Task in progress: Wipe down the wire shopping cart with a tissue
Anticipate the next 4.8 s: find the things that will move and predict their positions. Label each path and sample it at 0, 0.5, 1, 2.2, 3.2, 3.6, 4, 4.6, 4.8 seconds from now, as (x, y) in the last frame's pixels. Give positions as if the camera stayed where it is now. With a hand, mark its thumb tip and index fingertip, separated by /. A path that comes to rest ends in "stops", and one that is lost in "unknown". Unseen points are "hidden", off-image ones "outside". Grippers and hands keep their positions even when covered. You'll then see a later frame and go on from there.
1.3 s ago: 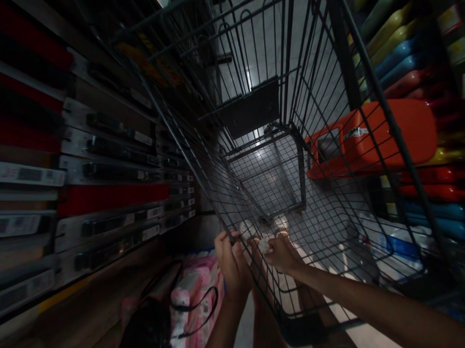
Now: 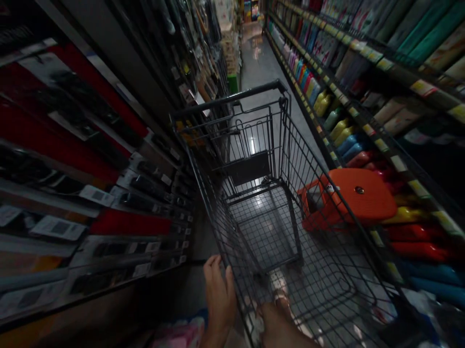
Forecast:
dark wire shopping cart: (275, 217) hidden hidden (289, 270) outside outside outside outside outside
crumpled white tissue: (256, 324) (262, 319) outside hidden outside outside outside outside outside
right hand: (268, 342)/(252, 322) (264, 336)/(256, 325) outside unknown

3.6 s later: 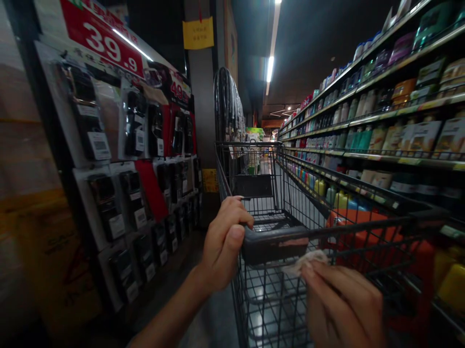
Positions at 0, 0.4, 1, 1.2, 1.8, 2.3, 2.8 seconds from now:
dark wire shopping cart: (287, 237) (289, 242) (286, 250) (289, 252) (299, 254) (303, 240) (304, 238)
crumpled white tissue: (306, 263) (274, 265) (308, 258) (280, 251) (329, 270) (276, 287) (346, 274)
left hand: (242, 228)/(252, 239) (254, 247)/(254, 238) (241, 225)/(239, 223) (240, 224)/(239, 221) (244, 231)/(244, 224) (246, 261)/(233, 225) (241, 270)/(250, 255)
right hand: (310, 275)/(300, 275) (287, 278)/(274, 275) (314, 266)/(310, 265) (285, 265)/(271, 263) (328, 282)/(323, 280) (289, 304)/(272, 301) (343, 281)/(345, 273)

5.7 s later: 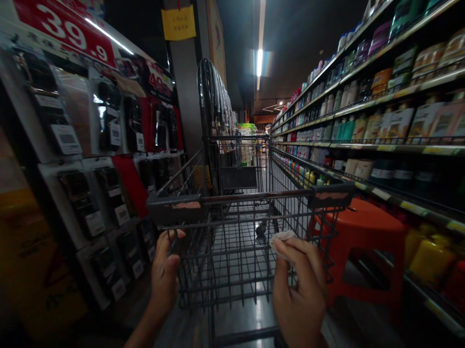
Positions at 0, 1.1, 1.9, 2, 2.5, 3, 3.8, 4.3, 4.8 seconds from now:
crumpled white tissue: (283, 241) (280, 244) (300, 259) (300, 260) (272, 268) (237, 277) (202, 273) (216, 309) (196, 299)
right hand: (283, 254)/(270, 245) (280, 258)/(270, 249) (307, 264)/(300, 261) (310, 266)/(305, 263) (276, 277)/(265, 273) (244, 298)/(229, 294) (213, 288)/(195, 282) (223, 316)/(213, 309) (197, 315)/(188, 302)

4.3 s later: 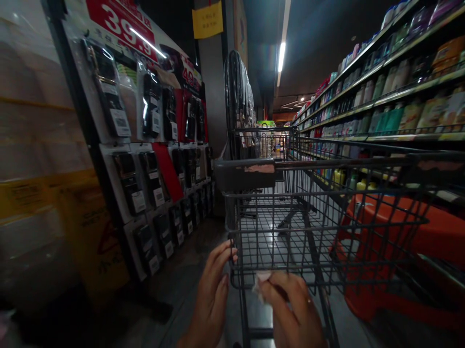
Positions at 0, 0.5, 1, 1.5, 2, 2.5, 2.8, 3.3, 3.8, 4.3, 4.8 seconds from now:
dark wire shopping cart: (302, 205) (301, 205) (305, 205) (300, 207) (291, 210) (286, 210) (285, 209) (284, 209) (286, 208) (287, 206) (296, 207)
crumpled white tissue: (262, 284) (243, 269) (333, 272) (289, 274) (353, 270) (410, 260) (367, 267) (318, 275) (416, 262) (368, 283) hidden
left hand: (224, 275)/(233, 252) (233, 284)/(239, 258) (243, 275)/(244, 261) (249, 271)/(242, 261) (242, 273)/(238, 262) (235, 269)/(233, 257) (236, 266)/(231, 256) (234, 270)/(230, 257) (233, 267)/(231, 253) (237, 268)/(233, 255) (239, 271)/(241, 258)
right hand: (272, 291)/(258, 285) (247, 284)/(234, 272) (341, 284)/(325, 276) (292, 297)/(282, 277) (355, 277)/(351, 271) (427, 267)/(422, 249) (385, 274)/(374, 260) (329, 286)/(318, 268) (425, 263)/(419, 251) (375, 298)/(365, 286) unknown

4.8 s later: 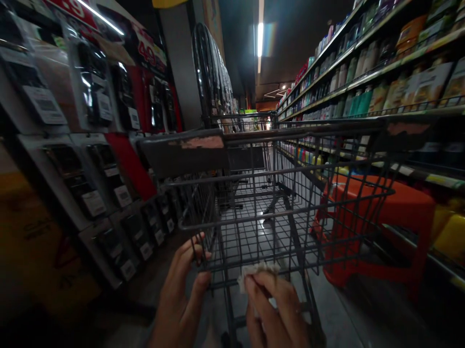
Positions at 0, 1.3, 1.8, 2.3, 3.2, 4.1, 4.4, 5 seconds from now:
dark wire shopping cart: (267, 193) (262, 194) (263, 194) (264, 193) (264, 191) (267, 198) (259, 198) (231, 197)
crumpled white tissue: hidden (360, 256) (359, 271) (273, 291) (233, 301) (332, 286) (375, 270) (306, 271)
left hand: (204, 270)/(208, 254) (207, 279)/(201, 248) unknown

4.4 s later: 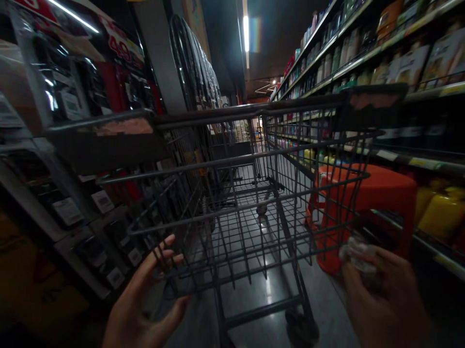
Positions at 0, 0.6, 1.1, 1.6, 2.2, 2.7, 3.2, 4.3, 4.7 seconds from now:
dark wire shopping cart: (241, 193) (215, 194) (213, 195) (218, 190) (219, 190) (217, 197) (211, 195) stops
crumpled white tissue: (355, 256) (285, 264) (325, 267) (332, 246) (303, 259) (290, 254) (284, 264) (257, 221) (248, 241)
left hand: (184, 283)/(170, 246) (150, 271)/(134, 240) (177, 314)/(173, 304) (271, 268)/(273, 248) (253, 281)/(260, 262) (240, 290)/(255, 270) (219, 282)/(230, 260) (227, 294)/(236, 257) (225, 291)/(235, 255)
right hand: (347, 254)/(349, 253) (292, 276)/(280, 271) (324, 267)/(319, 264) (327, 252)/(322, 237) (311, 283)/(298, 266) (296, 273)/(283, 245) (286, 284)/(274, 259) (266, 238)/(252, 234) (259, 262)/(243, 247)

